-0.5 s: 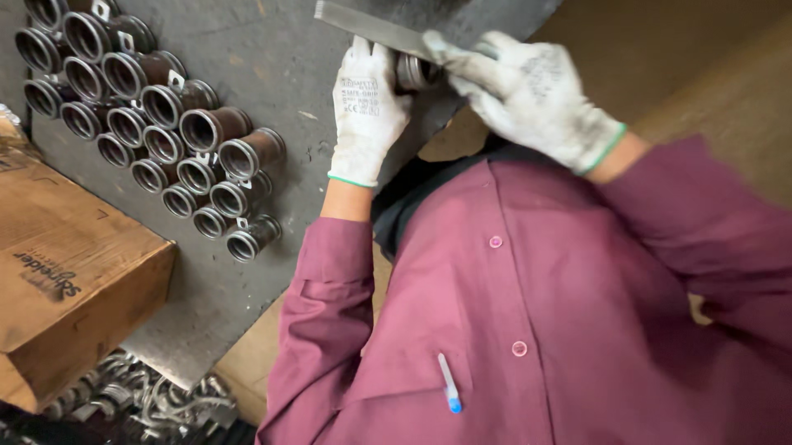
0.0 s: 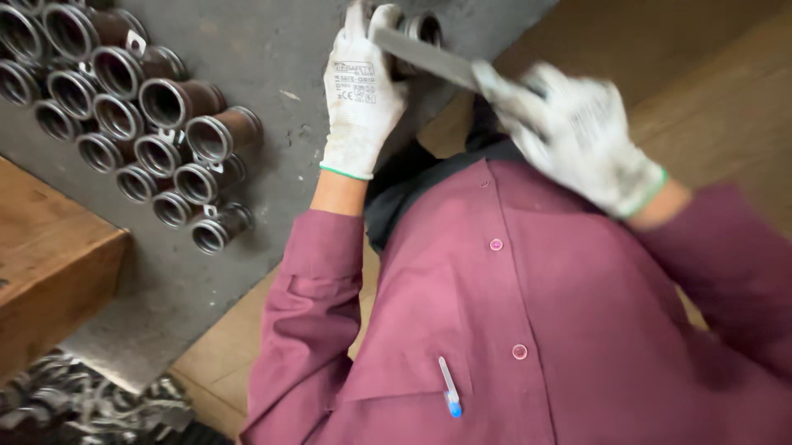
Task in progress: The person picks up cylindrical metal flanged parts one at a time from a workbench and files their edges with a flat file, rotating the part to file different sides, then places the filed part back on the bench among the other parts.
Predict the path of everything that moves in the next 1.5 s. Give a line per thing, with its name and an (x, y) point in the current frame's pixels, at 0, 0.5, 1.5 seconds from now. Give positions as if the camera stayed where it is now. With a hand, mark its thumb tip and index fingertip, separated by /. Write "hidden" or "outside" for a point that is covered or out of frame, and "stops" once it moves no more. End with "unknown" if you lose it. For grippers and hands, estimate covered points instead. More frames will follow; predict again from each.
left hand: (400, 76)/(393, 11) (403, 73)/(392, 19) (418, 64)/(402, 30)
right hand: (489, 102)/(460, 51) (508, 114)/(473, 68) (472, 66)/(453, 38)

